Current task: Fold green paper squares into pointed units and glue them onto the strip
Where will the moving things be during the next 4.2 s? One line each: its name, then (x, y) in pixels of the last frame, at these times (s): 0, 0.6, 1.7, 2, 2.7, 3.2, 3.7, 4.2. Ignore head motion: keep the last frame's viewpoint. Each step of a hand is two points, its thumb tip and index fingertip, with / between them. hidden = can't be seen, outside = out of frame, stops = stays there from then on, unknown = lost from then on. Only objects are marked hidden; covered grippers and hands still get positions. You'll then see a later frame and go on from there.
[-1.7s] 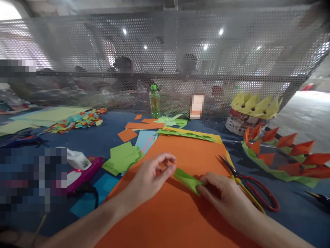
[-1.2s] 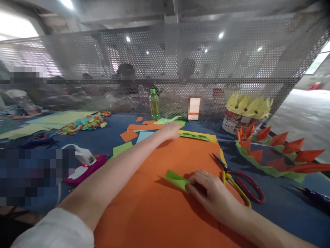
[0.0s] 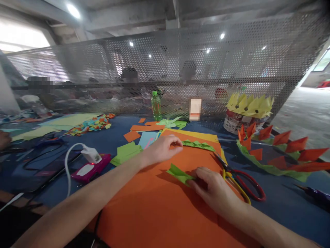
green paper square: (181, 175) (183, 180) (179, 188) (181, 188) (180, 186) (180, 186) (179, 183) (181, 183)
left hand: (182, 149)/(181, 145) (176, 180)/(183, 182) (167, 176)/(176, 185) (170, 204)/(182, 205) (170, 209)/(175, 215) (170, 208)/(176, 215) (174, 200)/(184, 202) (175, 208)/(184, 207)
right hand: (192, 179)/(195, 188) (190, 182)/(193, 188) (190, 195)/(187, 200) (189, 201)/(187, 203) (188, 192)/(193, 198) stops

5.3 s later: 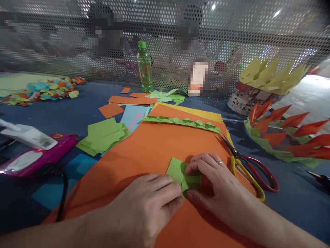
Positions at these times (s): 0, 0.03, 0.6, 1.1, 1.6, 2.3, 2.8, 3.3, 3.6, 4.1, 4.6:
left hand: (179, 212)/(185, 203) (178, 211)/(185, 204) (173, 212)/(183, 213) (174, 212)/(184, 212) (164, 208)/(181, 212) (173, 201)/(185, 195) (178, 206)/(186, 206) (177, 205)/(184, 206) (183, 213)/(188, 213) (180, 219)/(191, 219) (180, 220)/(192, 222)
right hand: (192, 187)/(190, 180) (193, 187)/(190, 180) (193, 190)/(190, 177) (205, 185)/(192, 174) (205, 175)/(187, 163) (200, 185)/(196, 194) (201, 187)/(198, 192) (201, 195)/(201, 204) (199, 199)/(201, 199) (192, 186)/(200, 190) (189, 185)/(200, 190)

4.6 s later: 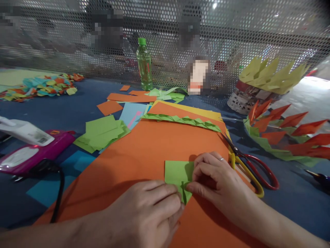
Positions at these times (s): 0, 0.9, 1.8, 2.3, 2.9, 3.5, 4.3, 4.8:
green paper square: (181, 178) (181, 176) (182, 177) (182, 177) (182, 178) (191, 180) (190, 172) (189, 173)
left hand: (178, 217)/(190, 219) (194, 219)/(191, 204) (189, 211)/(194, 203) (192, 217)/(190, 210) (185, 214)/(188, 211) (188, 206)/(188, 200) (182, 201)/(185, 189) (182, 200)/(185, 191)
right hand: (188, 183)/(198, 188) (188, 183)/(200, 186) (193, 178)/(202, 172) (192, 185)/(200, 173) (205, 173)/(198, 164) (206, 179)/(196, 180) (200, 179)/(190, 176) (194, 189)/(200, 191)

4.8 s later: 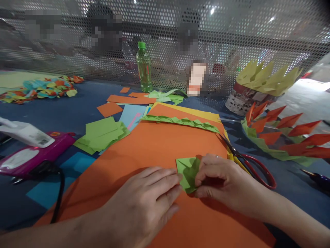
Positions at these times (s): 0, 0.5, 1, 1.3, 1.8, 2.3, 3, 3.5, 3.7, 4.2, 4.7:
left hand: (182, 199)/(184, 191) (183, 197)/(187, 191) (181, 194)/(186, 188) (182, 194)/(188, 187) (182, 194)/(187, 184) (182, 194)/(187, 185) (181, 193)/(188, 187) (183, 195)/(184, 190) (182, 194)/(184, 191) (181, 196)/(183, 193) (181, 193)/(185, 190)
right hand: (193, 189)/(199, 191) (194, 175)/(201, 182) (195, 174)/(200, 181) (197, 174)/(201, 180) (197, 173)/(201, 181) (197, 173)/(200, 178) (203, 178)/(201, 170) (194, 180)/(196, 172) (196, 180)/(195, 170) (218, 176)/(198, 154) (209, 162)/(197, 162)

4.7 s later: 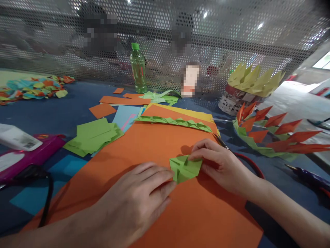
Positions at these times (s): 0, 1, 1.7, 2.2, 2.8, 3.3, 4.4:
green paper square: (185, 168) (173, 182) (174, 177) (174, 177) (175, 176) (174, 175) (172, 175)
left hand: (174, 192)/(178, 188) (161, 184)/(173, 185) (166, 185)/(174, 193) (168, 176)/(169, 186) (167, 177)/(167, 186) (168, 177)/(168, 184) (164, 178)/(168, 170)
right hand: (202, 161)/(190, 161) (185, 194)/(184, 201) (198, 188)/(183, 202) (202, 190)/(186, 206) (199, 186)/(179, 195) (199, 187)/(179, 196) (193, 192)/(178, 203)

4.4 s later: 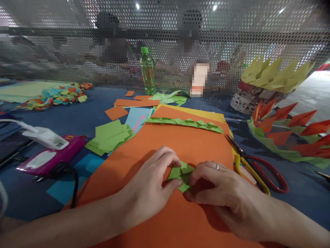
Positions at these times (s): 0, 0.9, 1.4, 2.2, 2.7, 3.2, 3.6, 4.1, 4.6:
green paper square: (182, 176) (183, 176) (183, 175) (183, 176) (185, 178) (183, 178) (183, 180) (184, 186) (184, 185)
left hand: (174, 178)/(178, 171) (172, 177)/(179, 169) (175, 182)/(182, 159) (161, 179)/(183, 158) (175, 182)/(183, 184) (176, 186)/(185, 189) (171, 177)/(186, 172) (178, 183)/(185, 182) (180, 209)/(188, 216)
right hand: (204, 195)/(189, 205) (206, 194)/(190, 206) (204, 196)/(191, 208) (202, 196)/(189, 207) (207, 193)/(193, 195) (193, 197)/(187, 185) (196, 190)/(189, 184) (195, 191)/(187, 190) (195, 193)/(192, 198)

